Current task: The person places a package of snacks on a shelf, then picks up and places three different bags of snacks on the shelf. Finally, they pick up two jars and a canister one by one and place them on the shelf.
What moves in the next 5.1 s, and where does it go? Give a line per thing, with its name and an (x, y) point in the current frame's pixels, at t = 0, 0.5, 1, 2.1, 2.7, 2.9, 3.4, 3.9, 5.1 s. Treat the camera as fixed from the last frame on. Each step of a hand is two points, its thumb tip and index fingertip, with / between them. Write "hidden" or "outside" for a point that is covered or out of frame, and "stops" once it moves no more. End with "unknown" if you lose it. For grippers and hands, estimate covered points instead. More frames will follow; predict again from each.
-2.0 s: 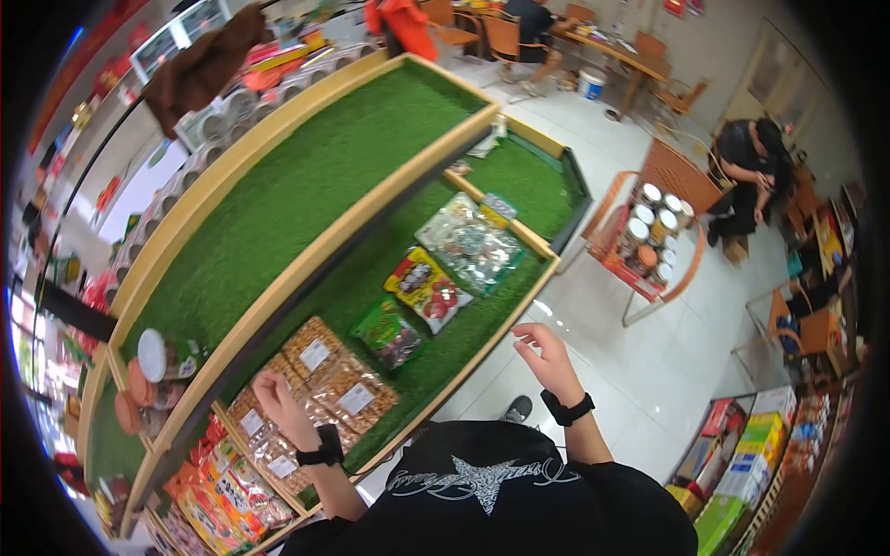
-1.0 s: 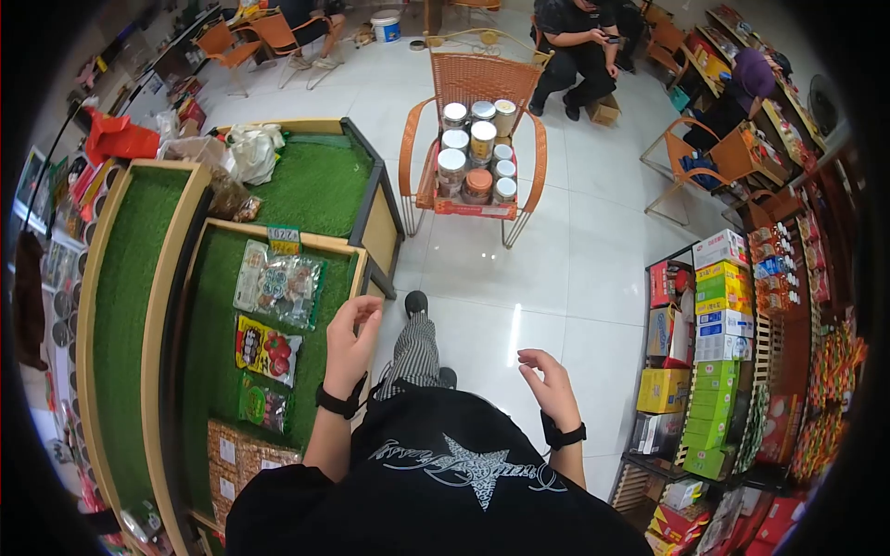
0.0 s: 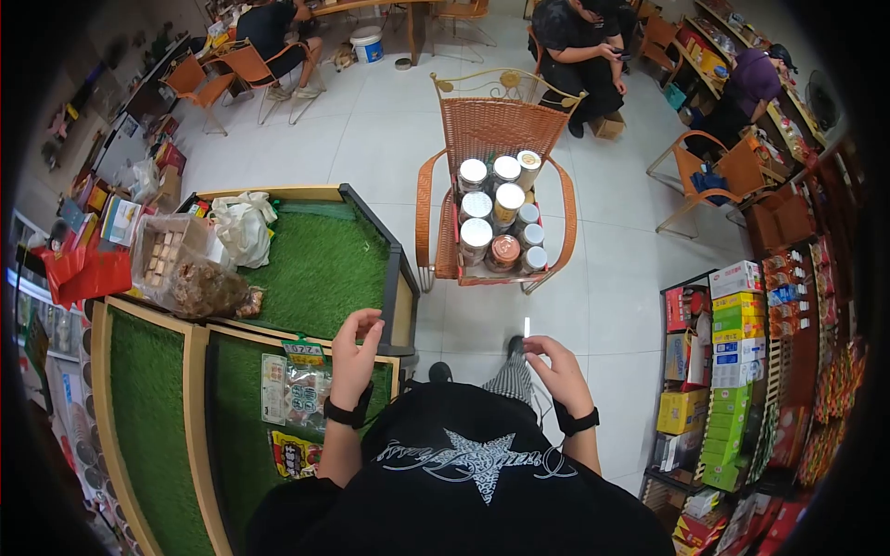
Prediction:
clear jar with silver lid and yellow label: (508, 206) (508, 206) (508, 206) (500, 262) (523, 535) outside outside outside hidden
left hand: (377, 326)/(378, 315) (429, 243)/(427, 236) (496, 206)/(496, 209) (465, 273)/(461, 260) outside outside outside outside unknown
right hand: (529, 358)/(528, 344) (542, 251)/(539, 241) (517, 208)/(526, 186) (536, 275)/(488, 224) (495, 534)/(474, 535) outside outside outside unknown

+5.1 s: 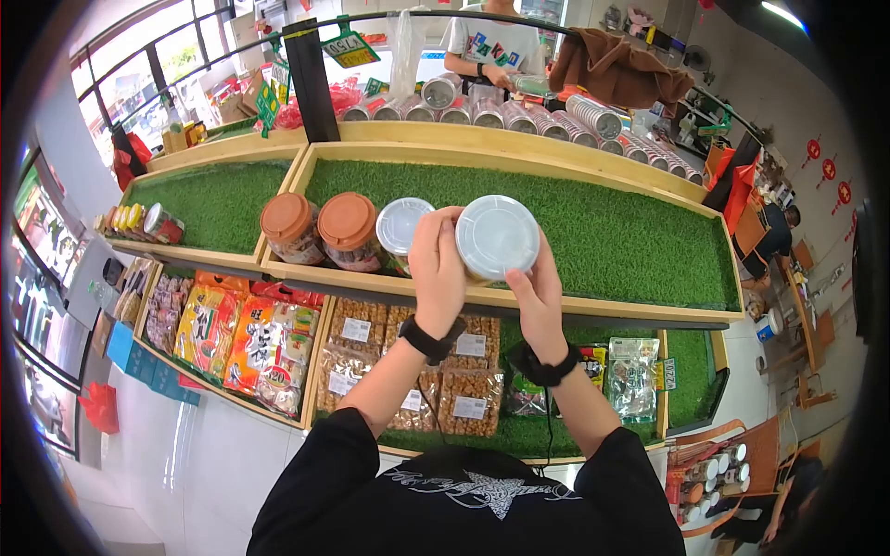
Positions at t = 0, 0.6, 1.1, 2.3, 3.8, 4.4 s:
clear jar with silver lid and yellow label: (495, 240) (467, 244) stops
left hand: (443, 225)/(457, 216) (453, 313)/(446, 278) (494, 340)/(487, 310) (691, 537)/(696, 529) (752, 460)/(752, 455) (753, 482)/(748, 481)
right hand: (508, 270)/(528, 222) (490, 257)/(491, 245) (509, 317)/(500, 304) outside (748, 500)/(746, 498) (743, 486)/(752, 483)

